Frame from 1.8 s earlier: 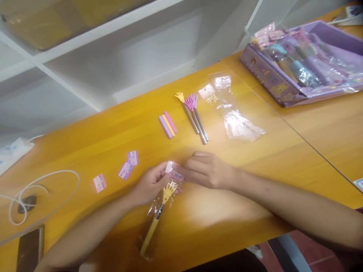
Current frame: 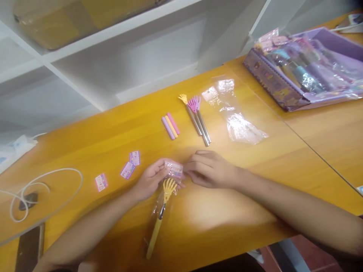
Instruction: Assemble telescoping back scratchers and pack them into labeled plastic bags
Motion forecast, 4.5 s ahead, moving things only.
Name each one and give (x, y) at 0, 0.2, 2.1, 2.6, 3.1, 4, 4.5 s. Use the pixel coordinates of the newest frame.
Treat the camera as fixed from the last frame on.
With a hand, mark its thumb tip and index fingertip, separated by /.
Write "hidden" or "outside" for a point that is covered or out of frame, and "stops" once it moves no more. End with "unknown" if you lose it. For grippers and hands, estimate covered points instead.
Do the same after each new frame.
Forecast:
yellow back scratcher in labeled clear bag: (163, 209) (163, 209) outside (319, 60) stops
metal back scratcher with lavender claw: (202, 121) (202, 121) (202, 121) (202, 121) (202, 121) (225, 109) (171, 128)
left hand: (169, 167)/(176, 166) (169, 167)/(175, 163) (174, 176)/(177, 173) (171, 172)/(175, 174) (174, 176)/(176, 181) (173, 183)/(179, 188) (175, 186)/(180, 192)
right hand: (188, 170)/(186, 171) (187, 166)/(193, 171) (362, 17)/(321, 63) (276, 87)/(273, 87) (217, 128)/(217, 115) (225, 122)/(226, 112) (172, 132)/(176, 130)

